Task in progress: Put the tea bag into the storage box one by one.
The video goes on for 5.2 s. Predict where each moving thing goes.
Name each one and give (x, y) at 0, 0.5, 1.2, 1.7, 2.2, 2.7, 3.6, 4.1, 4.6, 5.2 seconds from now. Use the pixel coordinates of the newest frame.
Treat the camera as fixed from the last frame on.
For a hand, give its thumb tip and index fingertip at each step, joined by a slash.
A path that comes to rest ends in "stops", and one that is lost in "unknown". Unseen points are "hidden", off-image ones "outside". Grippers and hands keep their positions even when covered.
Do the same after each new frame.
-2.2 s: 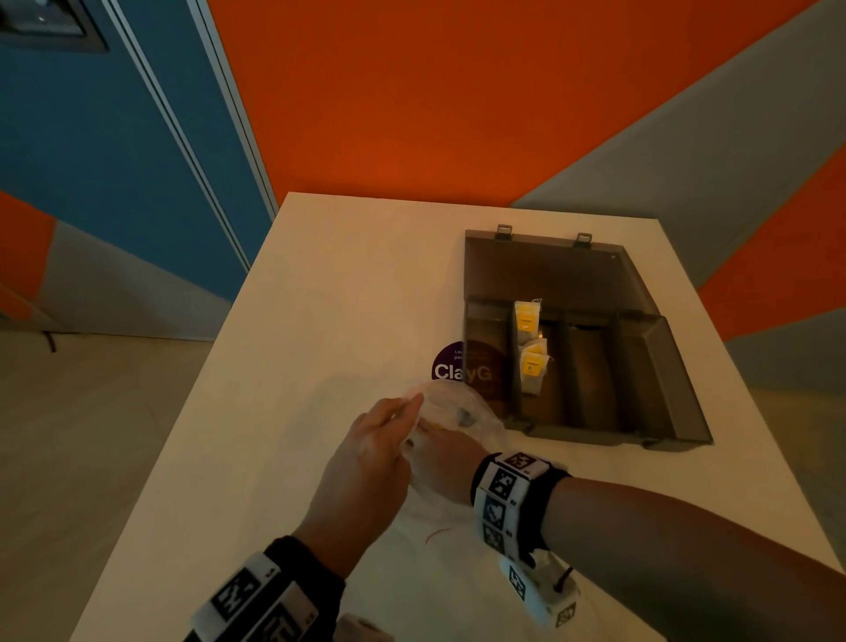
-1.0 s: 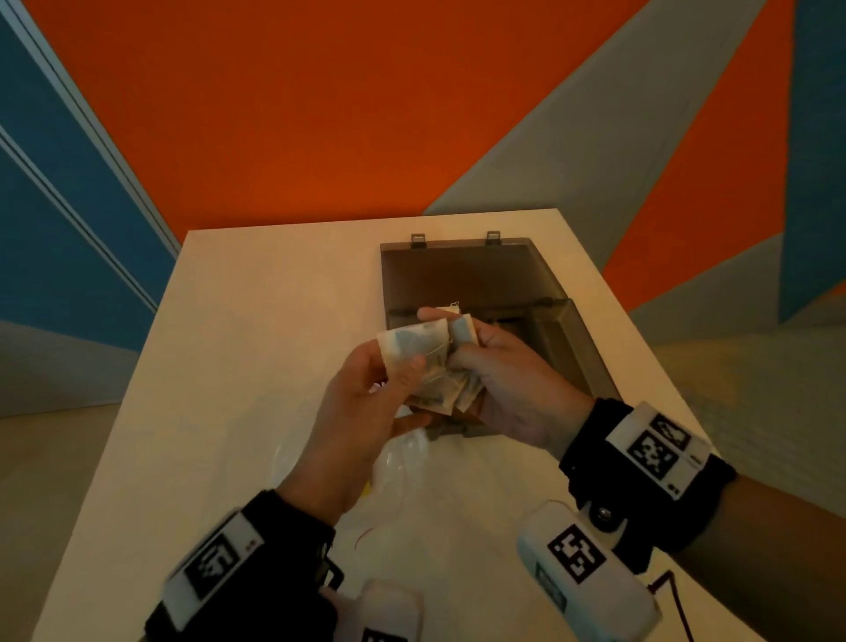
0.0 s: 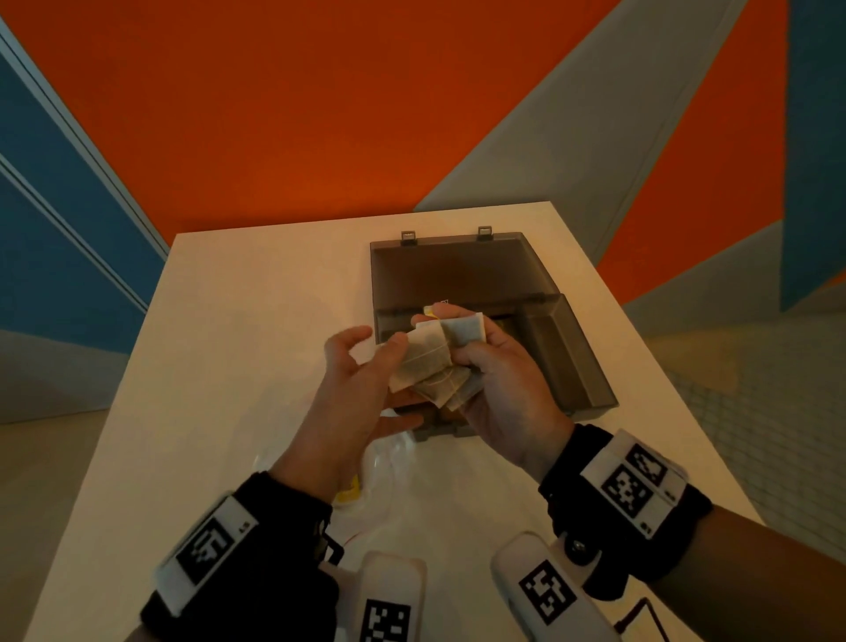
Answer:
bunch of yellow-tagged tea bags: (438, 360) (430, 359) (414, 375) (410, 369) (409, 364) (414, 360) (384, 361) (382, 361) (390, 378) (392, 365)
left hand: (403, 327)/(386, 319) (418, 354)/(436, 335) (401, 364)/(410, 339) (389, 346)/(401, 324) (408, 367)/(410, 335) (397, 355)/(385, 323) (376, 341)/(393, 325) (368, 340)/(381, 324) (375, 335)/(409, 333) (390, 356)/(403, 340)
right hand: (446, 343)/(427, 304) (441, 323)/(419, 310) (450, 303)/(461, 281) (414, 344)/(422, 320) (447, 319)/(413, 331) (424, 334)/(421, 311) (414, 346)/(408, 338) (436, 323)/(425, 314) (373, 347)/(373, 332) (420, 337)/(415, 328)

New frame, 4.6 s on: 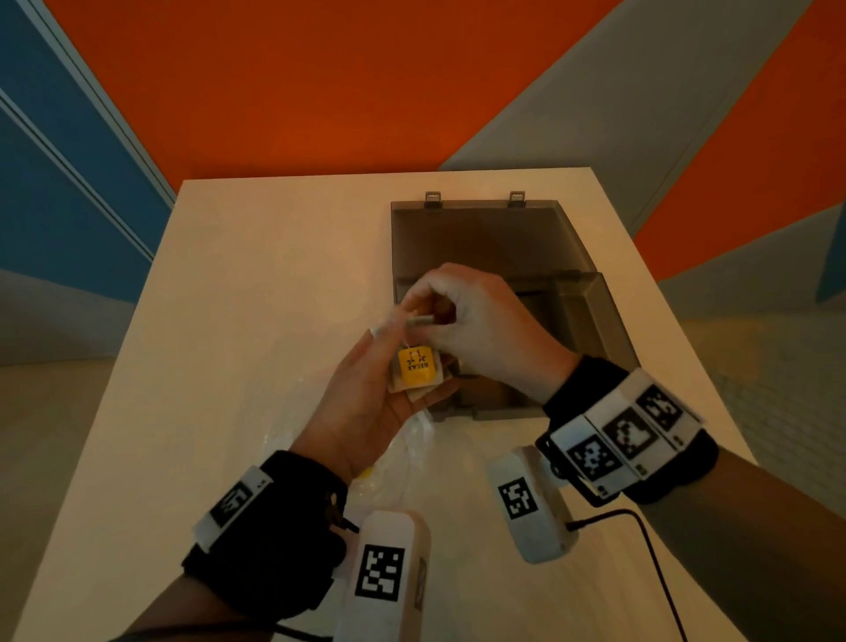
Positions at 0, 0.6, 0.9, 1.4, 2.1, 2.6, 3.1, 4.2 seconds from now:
bunch of yellow-tagged tea bags: (415, 360) (416, 345) (411, 358) (426, 387) (436, 308) (466, 308) (653, 366) (487, 311)
left hand: (401, 311)/(438, 310) (415, 334)/(430, 317) (407, 330)/(427, 323) (443, 340)/(468, 352) (431, 320)/(399, 295) (439, 289)/(471, 285) (615, 327)/(682, 335) (447, 324)/(445, 328)
right hand: (398, 324)/(398, 308) (450, 315)/(444, 304) (468, 299)/(465, 277) (424, 362)/(395, 328) (440, 323)/(448, 281) (470, 320)/(485, 287) (692, 422)/(674, 352) (476, 327)/(468, 289)

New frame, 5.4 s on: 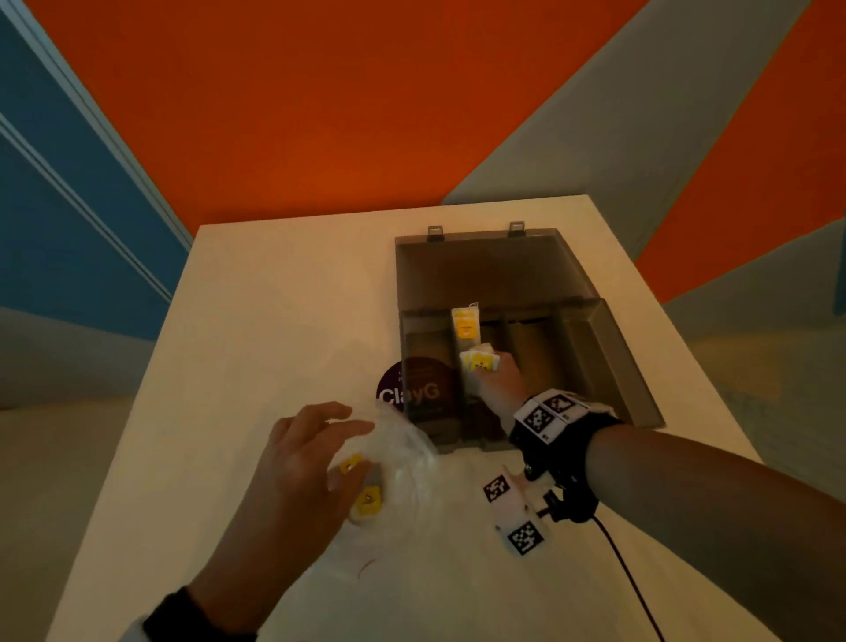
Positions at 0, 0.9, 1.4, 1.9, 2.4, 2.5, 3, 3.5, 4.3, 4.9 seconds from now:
clear plastic bag: (377, 483) (348, 478) (380, 481) (370, 487) (374, 489) (372, 488) (328, 491) (411, 499) stops
bunch of yellow-tagged tea bags: (480, 361) (478, 395) stops
bunch of yellow-tagged tea bags with loose strings: (362, 487) (362, 487) (350, 494) (341, 508) (332, 495) (330, 492) (314, 471) (415, 412) (427, 400) (422, 398)
left hand: (369, 477)/(376, 433) (296, 486)/(311, 425) (320, 502)/(351, 425) (302, 508)/(333, 422) (317, 503)/(346, 419) (315, 496)/(340, 412) (269, 486)/(300, 398) (362, 432)/(339, 367) (419, 363)/(430, 355) (399, 354)/(415, 346)
right hand: (470, 365)/(478, 360) (454, 353)/(440, 327) (360, 497)/(351, 458) (352, 516)/(339, 479) (354, 494)/(348, 475) (365, 491)/(358, 472) (339, 474)/(336, 434) (427, 408)/(412, 380) (455, 391)/(444, 381) (474, 378)/(467, 371)

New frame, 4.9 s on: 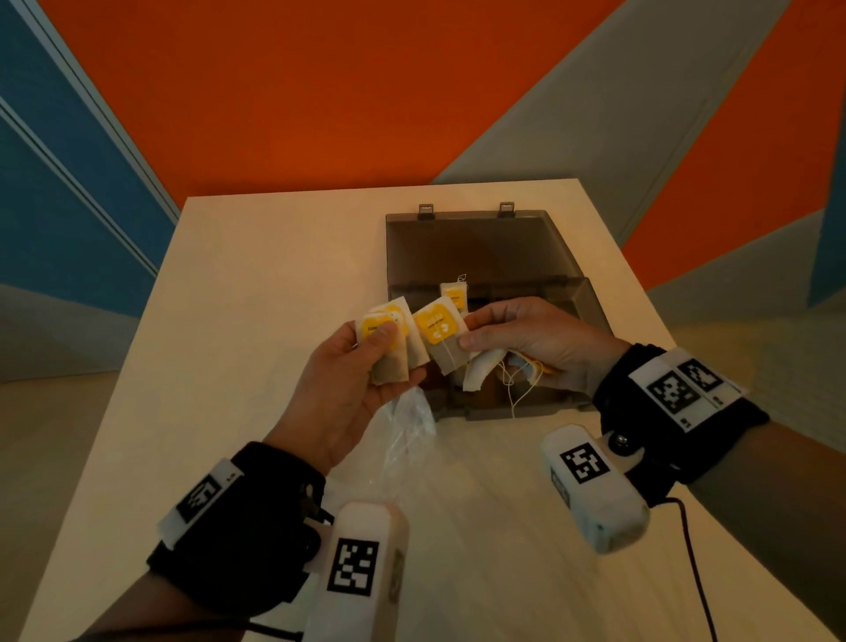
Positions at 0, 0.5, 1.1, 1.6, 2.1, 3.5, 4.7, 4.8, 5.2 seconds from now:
bunch of yellow-tagged tea bags with loose strings: (407, 339) (417, 316) (408, 309) (394, 290) (379, 295) (397, 324) (412, 313) (415, 310) (407, 317)
left hand: (388, 317)/(403, 311) (380, 309)/(396, 305) (369, 306)/(389, 292) (352, 270)/(393, 266) (356, 281)/(373, 268) (411, 309)/(416, 291) (418, 297)/(418, 280) (423, 297)/(423, 282) (434, 311)/(421, 293)
right hand: (460, 342)/(453, 335) (469, 309)/(456, 301) (454, 308)/(435, 311) (408, 311)/(402, 312) (414, 315)/(424, 305) (442, 261)/(464, 225) (467, 208)/(443, 218) (451, 216)/(432, 223) (431, 232)/(418, 230)

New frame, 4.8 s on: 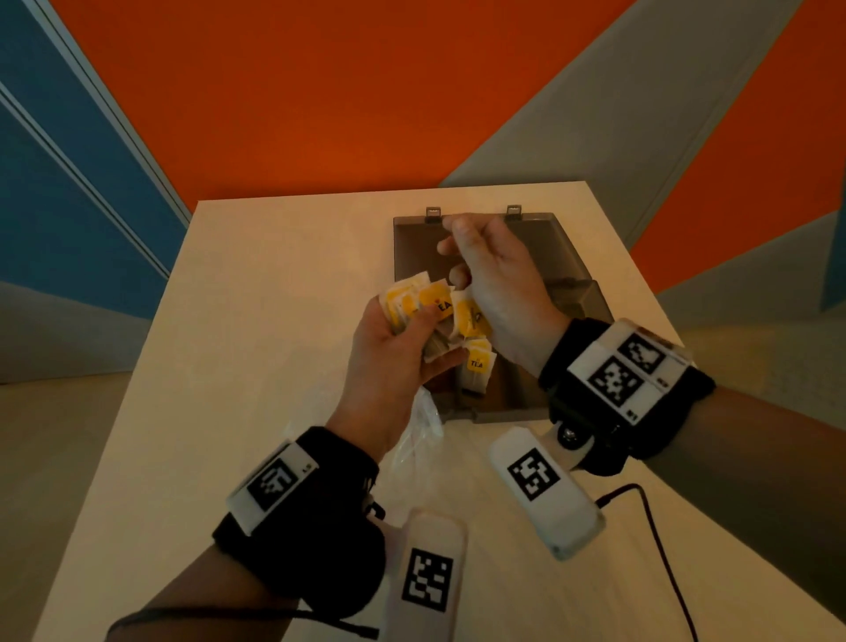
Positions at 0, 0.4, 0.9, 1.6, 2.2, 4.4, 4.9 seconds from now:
clear plastic bag: (407, 443) (407, 443) (407, 443) (407, 443) (407, 443) hidden (373, 453)
bunch of yellow-tagged tea bags with loose strings: (423, 312) (416, 320) (392, 324) (398, 316) (417, 307) (413, 317) (413, 317)
left hand: (431, 299)/(431, 285) (443, 313)/(429, 296) (410, 317)/(402, 296) (387, 308)/(403, 291) (411, 265)/(397, 261) unknown
right hand: (460, 220)/(441, 227) (439, 235)/(426, 233) (423, 332)/(418, 315) (414, 295)/(421, 305) (401, 299)/(375, 309) unknown

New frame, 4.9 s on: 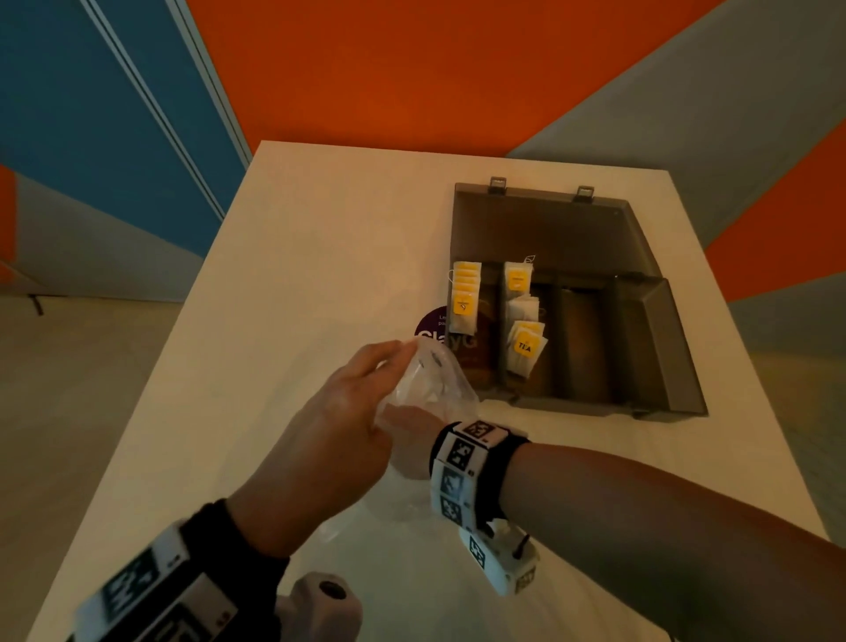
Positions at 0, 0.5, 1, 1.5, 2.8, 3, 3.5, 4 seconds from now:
clear plastic bag: (416, 417) (415, 426) (385, 415) (404, 404) stops
single yellow-tagged tea bag: hidden hidden (492, 319) (476, 318) stops
right hand: (386, 438)/(376, 415) (399, 437)/(395, 419) (493, 305)/(463, 311) (467, 312)/(458, 294) (541, 334)/(532, 315) (526, 352)/(523, 305) (522, 347)/(531, 336) (521, 302)/(521, 295)

